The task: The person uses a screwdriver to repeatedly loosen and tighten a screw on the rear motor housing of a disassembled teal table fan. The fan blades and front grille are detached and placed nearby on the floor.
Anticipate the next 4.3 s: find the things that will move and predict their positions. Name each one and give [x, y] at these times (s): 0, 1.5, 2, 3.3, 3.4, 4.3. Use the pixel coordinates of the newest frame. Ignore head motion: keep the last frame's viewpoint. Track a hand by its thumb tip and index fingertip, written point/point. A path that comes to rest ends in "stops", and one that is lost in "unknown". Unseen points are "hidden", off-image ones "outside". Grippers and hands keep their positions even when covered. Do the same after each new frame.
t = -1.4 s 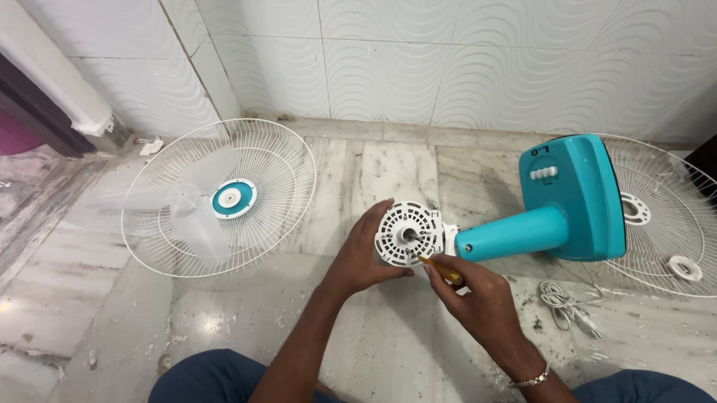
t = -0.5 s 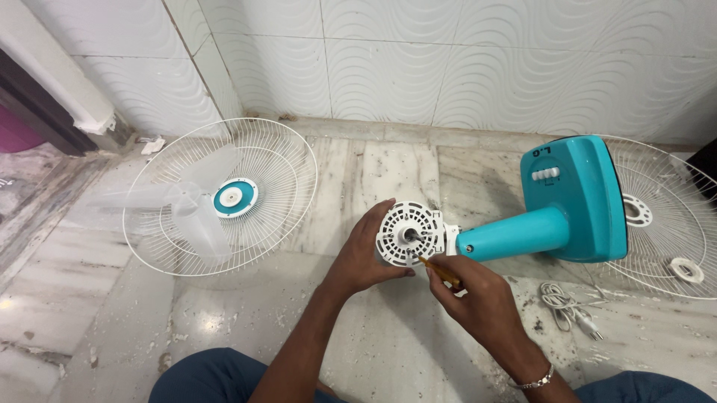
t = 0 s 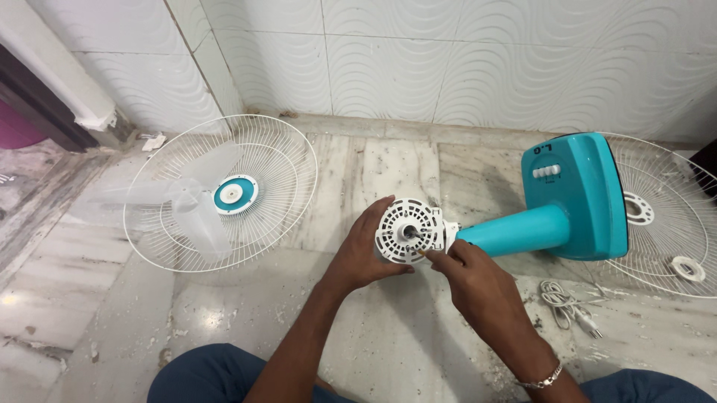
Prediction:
yellow-handled screwdriver: [427, 254] [443, 265] [432, 264] [442, 266] [442, 265] [443, 259]
right hand: [454, 272]/[430, 252] [435, 272]/[442, 259] [433, 276]/[434, 262] [431, 267]/[440, 258] stops

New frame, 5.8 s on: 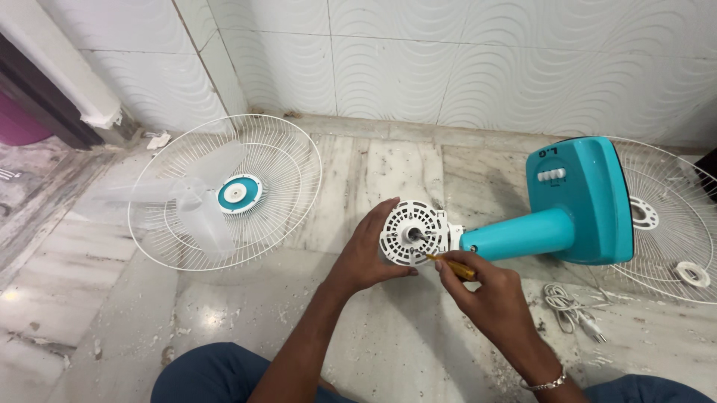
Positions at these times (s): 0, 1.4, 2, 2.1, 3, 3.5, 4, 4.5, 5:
yellow-handled screwdriver: [449, 264] [430, 259] [448, 268] [449, 268] [430, 263] [445, 269] [444, 269] [443, 270] [432, 259]
right hand: [440, 269]/[448, 255] [448, 278]/[433, 258] [439, 270]/[442, 258] [437, 269]/[441, 257] [454, 281]/[430, 262] [437, 276]/[440, 257] [436, 277]/[438, 258] [434, 278]/[435, 259] [467, 281]/[432, 262]

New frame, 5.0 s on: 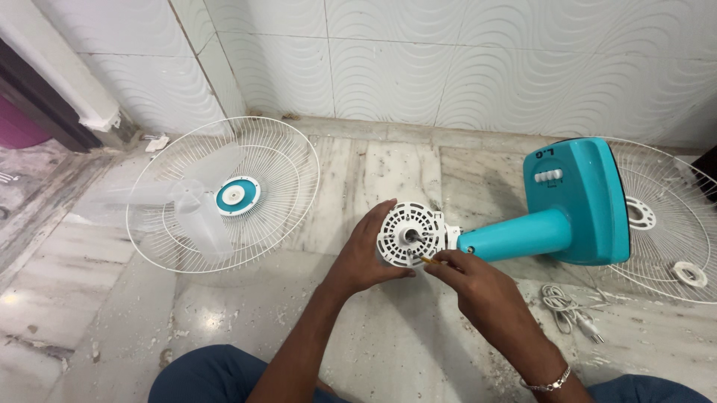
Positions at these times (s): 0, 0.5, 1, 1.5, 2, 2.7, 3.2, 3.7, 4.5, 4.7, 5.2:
yellow-handled screwdriver: [430, 261] [503, 261] [523, 285] [515, 312] stops
small metal screw: hidden [412, 250] [412, 250] [412, 250] [412, 250] [405, 249] [407, 245] [412, 247] [414, 247] [418, 248] [434, 250]
right hand: [465, 283]/[430, 263] [492, 269]/[496, 256] [517, 289]/[520, 277] [511, 305]/[523, 300] [485, 267]/[492, 261] [407, 250]/[420, 254] [407, 246]/[419, 256] [412, 251]/[418, 252] [413, 253]/[419, 247] [418, 256]/[424, 251] [436, 257]/[436, 254]

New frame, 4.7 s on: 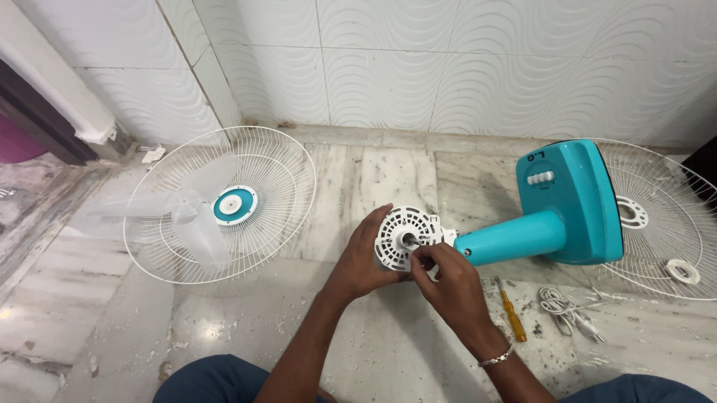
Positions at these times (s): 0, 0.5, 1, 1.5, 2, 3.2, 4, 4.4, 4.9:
teal table fan body: [524, 234] [525, 234] [528, 234] [527, 232] [560, 232] [527, 235] stops
small metal screw: [411, 254] [428, 256] [482, 224] [596, 255] outside outside outside stops
left hand: [414, 279]/[387, 205] [411, 282]/[387, 206] [412, 281]/[388, 205] [416, 278]/[390, 204] [439, 276]/[412, 202] [415, 277]/[388, 210] stops
right hand: [412, 262]/[418, 256] [429, 262]/[430, 260] [492, 227]/[484, 231] [611, 261]/[597, 251] outside outside outside outside outside

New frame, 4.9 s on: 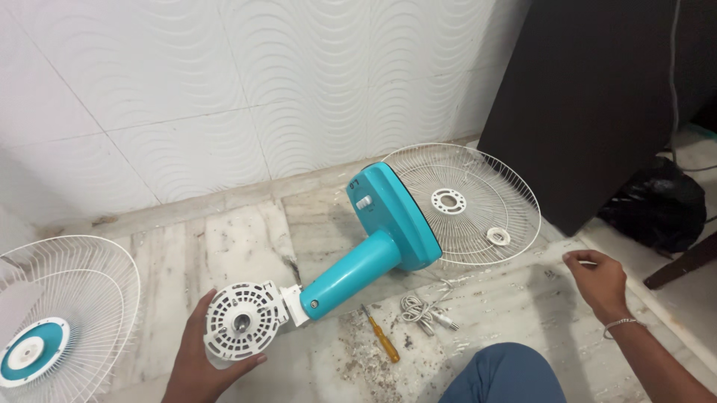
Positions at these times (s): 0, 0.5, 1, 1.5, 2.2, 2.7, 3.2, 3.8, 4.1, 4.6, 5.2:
yellow-handled screwdriver: [382, 337] [382, 337] [382, 337] [378, 348] [388, 320] [388, 273] [285, 268] [267, 313] [260, 318] [255, 320] [235, 321]
teal table fan body: [364, 263] [358, 268] [334, 280] [335, 280] [340, 274] [340, 271] [350, 264] [345, 271] stops
left hand: [262, 357]/[215, 290] [258, 363]/[210, 297] [246, 377]/[190, 305] [251, 370]/[194, 296] [260, 360]/[206, 287] [259, 356]/[208, 288] [259, 359]/[209, 291] stops
right hand: [565, 256]/[569, 257] [462, 229]/[462, 226] [350, 273]/[351, 268] [367, 321]/[371, 315] [383, 316]/[385, 307] [393, 266]/[387, 258] [286, 269]/[288, 254] [266, 311]/[270, 299] [262, 317]/[265, 303] [257, 318]/[259, 303] [236, 324]/[248, 305]

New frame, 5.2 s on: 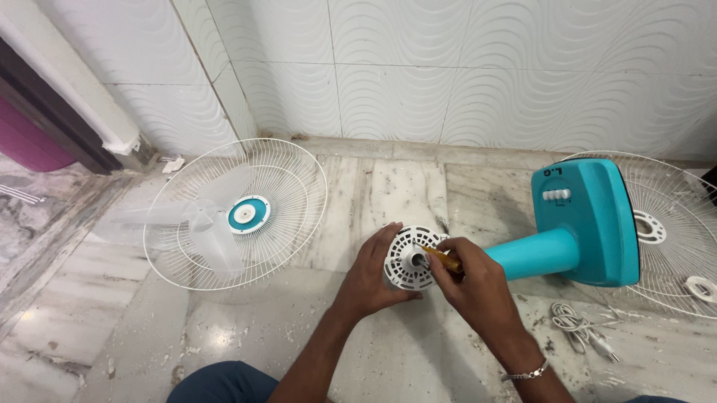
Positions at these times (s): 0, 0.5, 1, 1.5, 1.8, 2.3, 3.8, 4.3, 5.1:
yellow-handled screwdriver: [441, 256] [448, 256] [439, 257] [430, 249] [431, 250] [463, 258] [427, 251] [431, 249] [451, 258]
right hand: [429, 260]/[442, 247] [437, 256]/[445, 246] [433, 263]/[440, 252] [459, 271]/[434, 248] [460, 271]/[436, 250] [457, 251]/[460, 251] [455, 272]/[434, 248] [458, 267]/[437, 248] [444, 260]/[447, 252]

